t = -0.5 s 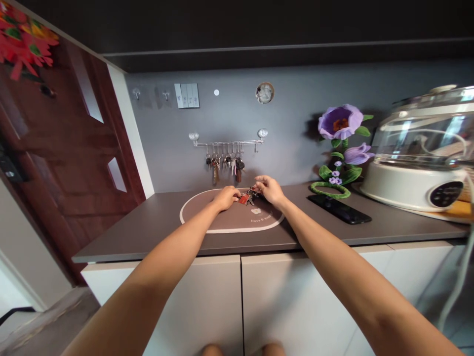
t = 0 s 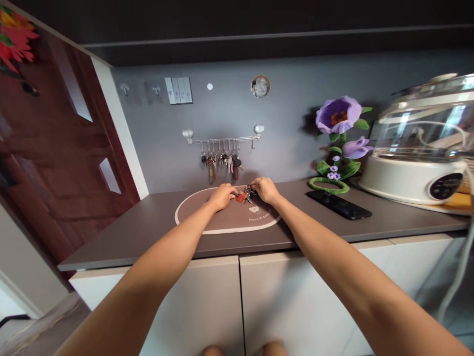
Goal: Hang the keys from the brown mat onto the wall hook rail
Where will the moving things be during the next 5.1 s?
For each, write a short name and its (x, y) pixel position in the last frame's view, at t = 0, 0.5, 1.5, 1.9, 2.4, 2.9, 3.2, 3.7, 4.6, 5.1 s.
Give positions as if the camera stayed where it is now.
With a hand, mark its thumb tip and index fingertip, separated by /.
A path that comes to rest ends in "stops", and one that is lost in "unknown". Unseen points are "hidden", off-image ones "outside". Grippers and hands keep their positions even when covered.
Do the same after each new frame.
silver key bunch: (248, 199) (248, 199) (240, 202) (239, 202) (237, 190) (236, 193) (233, 194) (233, 186) (224, 170) (231, 164)
left hand: (235, 196)/(238, 195) (233, 192)/(236, 191) (229, 187)/(233, 186) (229, 182)/(233, 181) (226, 174)/(229, 175) (240, 186)/(240, 178) (240, 183)/(240, 180) (233, 180)/(234, 177) (220, 164)/(221, 164) (231, 150)/(230, 152)
right hand: (253, 185)/(250, 187) (251, 191)/(251, 194) (248, 193)/(245, 192) (242, 188)/(242, 187) (240, 181)/(241, 180) (240, 179)/(242, 177) (239, 180)/(241, 178) (240, 178)/(241, 176) (245, 176)/(244, 175) (249, 177)/(250, 176)

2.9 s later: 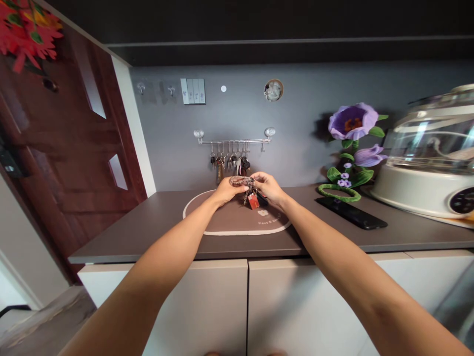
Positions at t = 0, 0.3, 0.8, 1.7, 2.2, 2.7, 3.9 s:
silver key bunch: (246, 196) (243, 196) (243, 189) (234, 172) (241, 166) (246, 161) (248, 162)
left hand: (250, 189)/(249, 181) (249, 185)/(249, 182) (242, 182)/(243, 179) (230, 166)/(231, 166) (242, 152)/(240, 154) (248, 145)/(249, 146) (247, 155)/(245, 146)

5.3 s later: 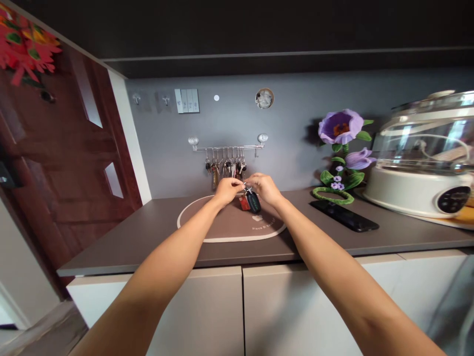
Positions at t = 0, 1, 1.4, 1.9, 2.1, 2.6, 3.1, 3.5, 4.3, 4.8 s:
key bunch with red tag and black fob: (249, 201) (246, 193) (254, 172) (251, 168) (248, 166) (246, 169) stops
left hand: (245, 186)/(246, 186) (242, 181)/(242, 181) (233, 178)/(236, 181) (232, 178)/(235, 183) (233, 178)/(236, 183) (232, 178)/(235, 184) (231, 181)/(233, 186) (234, 185)/(236, 187) (236, 192)/(238, 194) (236, 192)/(238, 195)
right hand: (247, 183)/(242, 184) (248, 175)/(250, 179) (259, 155)/(258, 159) (251, 151)/(251, 155) (249, 151)/(249, 155) (249, 154)/(249, 159) (252, 160)/(251, 162) (252, 178)/(251, 181) (248, 199)/(247, 200) (247, 197)/(248, 198)

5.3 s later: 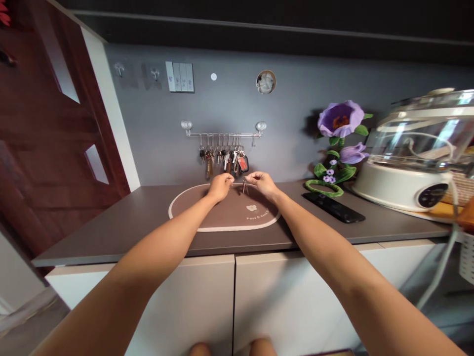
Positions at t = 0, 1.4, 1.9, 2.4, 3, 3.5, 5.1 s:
small red key set: (244, 188) (256, 149) (254, 154) (253, 152) (253, 152) (253, 152) (249, 149)
left hand: (233, 180)/(234, 183) (235, 177)/(237, 183) (235, 178)/(237, 183) (236, 179)/(225, 155) (213, 209)/(196, 172) (210, 188)/(192, 171) unknown
right hand: (245, 177)/(247, 180) (259, 140)/(257, 144) (257, 147)/(257, 150) (248, 162)/(260, 147) (237, 206)/(248, 171) (244, 185)/(254, 168) (246, 148)/(241, 149)

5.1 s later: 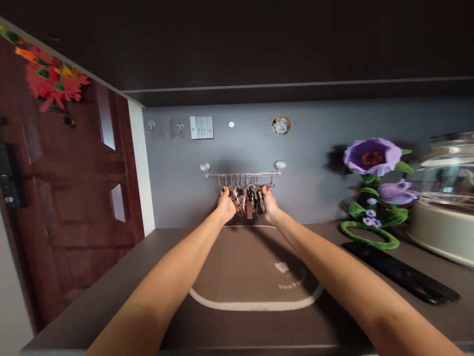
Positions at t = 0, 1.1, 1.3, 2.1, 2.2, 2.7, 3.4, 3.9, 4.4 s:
key bunch with red tag and black fob: (261, 201) (264, 177) (268, 187) (286, 237) (285, 238) (282, 247) stops
black-headed keys with brown strap: (250, 205) (257, 180) (260, 190) (274, 238) (272, 239) hidden hidden hidden hidden
silver key bunch: (255, 199) (259, 175) (261, 185) (272, 232) (271, 233) hidden hidden hidden hidden
small red key set: (267, 190) (279, 173) (279, 180) (280, 213) (276, 217) hidden hidden hidden hidden
keys with tan strap: hidden (237, 181) (232, 190) (213, 242) (211, 244) (206, 245) (207, 248) stops
dark-headed key bunch: hidden (226, 173) (224, 179) (206, 226) (206, 229) (207, 225) (211, 243) stops
keys with pink loop: (243, 201) (243, 196) (250, 210) (269, 252) stops
single black-headed key: (236, 195) (236, 195) (236, 195) (236, 195) (236, 195) (236, 195) (236, 196) (242, 242) hidden
black and silver keys: hidden (240, 197) (244, 220) (252, 261) stops
right hand: (263, 187)/(259, 188) (269, 171)/(262, 166) unknown

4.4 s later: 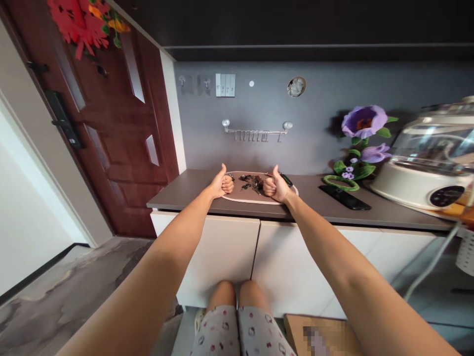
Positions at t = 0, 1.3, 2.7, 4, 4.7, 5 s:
small silver key on ring: hidden (226, 173) (228, 167) (235, 157) (235, 144) (235, 146)
left hand: (223, 163)/(222, 181) (225, 170)/(226, 171) (228, 163)/(227, 164) stops
right hand: (279, 165)/(276, 184) (235, 168)/(232, 166) (230, 169)/(229, 167) (238, 152)/(238, 156) (238, 138)/(236, 140) (239, 140)/(237, 142)

